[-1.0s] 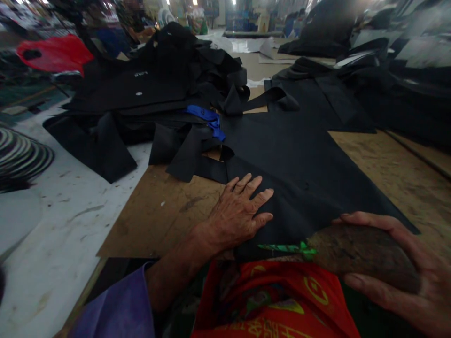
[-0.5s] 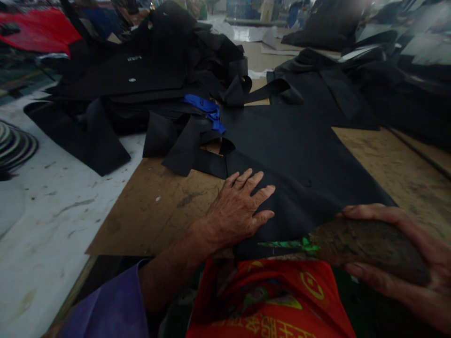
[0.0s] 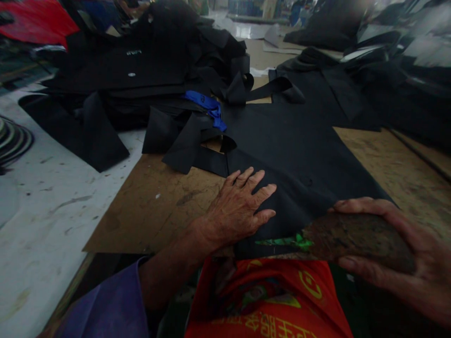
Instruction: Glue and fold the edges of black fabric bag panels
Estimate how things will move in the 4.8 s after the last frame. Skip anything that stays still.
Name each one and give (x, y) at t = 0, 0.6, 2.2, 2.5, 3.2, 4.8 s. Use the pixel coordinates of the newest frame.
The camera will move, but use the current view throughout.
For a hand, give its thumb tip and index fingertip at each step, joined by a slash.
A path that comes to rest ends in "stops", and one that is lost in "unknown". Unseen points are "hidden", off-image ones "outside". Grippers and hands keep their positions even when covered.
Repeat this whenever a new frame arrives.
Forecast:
brown glue bottle with green nozzle: (356, 240) (385, 236) (388, 231) (438, 235) hidden outside
left hand: (273, 212)/(275, 187) (270, 211)/(273, 188) (271, 210)/(274, 187) (266, 204)/(271, 187) (344, 246)/(352, 227) (344, 251)/(356, 223)
right hand: (341, 256)/(342, 214) (367, 247)/(366, 209) (387, 229)/(368, 198) outside/(411, 201) unknown

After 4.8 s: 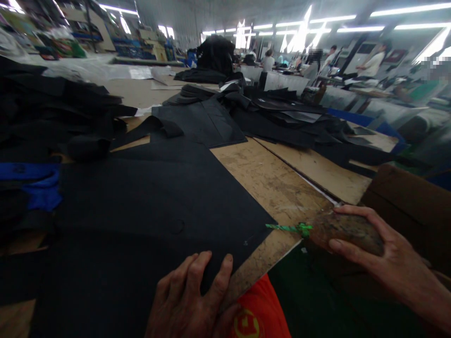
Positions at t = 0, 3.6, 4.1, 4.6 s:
right hand: (332, 236)/(337, 214) (225, 188)/(218, 175) (239, 194)/(231, 189) (246, 192)/(240, 184)

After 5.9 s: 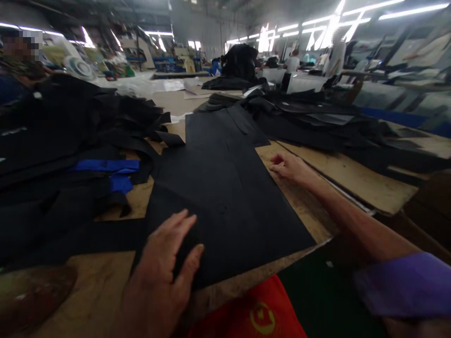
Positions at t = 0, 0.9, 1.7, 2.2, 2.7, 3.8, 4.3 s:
black fabric bag panel with straps: (218, 207) (215, 212) stops
left hand: (197, 243)/(193, 218) (258, 260)/(268, 247) (257, 261)/(270, 246) (256, 258)/(267, 242) (252, 253)/(259, 236) (249, 262)/(274, 242) (246, 261)/(272, 244)
right hand: (268, 169)/(270, 169) (264, 193)/(262, 182) (272, 208)/(266, 192) (270, 203)/(276, 204) (270, 202)/(277, 202) (273, 208)/(275, 199) (290, 203)/(284, 197)

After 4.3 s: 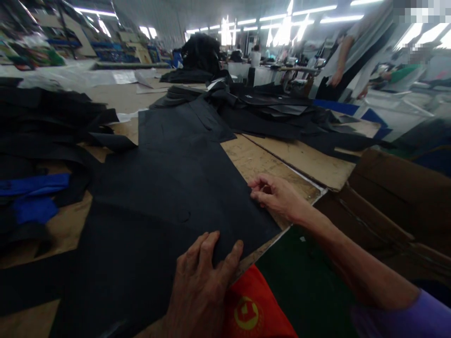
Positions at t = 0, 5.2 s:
black fabric bag panel with straps: (169, 221) (188, 227)
right hand: (255, 199)/(249, 193) (109, 190)/(116, 189)

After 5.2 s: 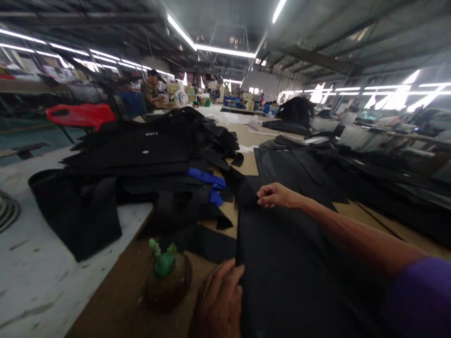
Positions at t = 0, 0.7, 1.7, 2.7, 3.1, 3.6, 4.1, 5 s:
black fabric bag panel with straps: (300, 268) (306, 266) (316, 267) stops
right hand: (256, 201)/(256, 202) (286, 277)/(281, 277) (290, 304)/(273, 296) (294, 311)/(274, 298) (285, 320)/(274, 296) (284, 325)/(274, 297) (289, 322)/(275, 297) outside

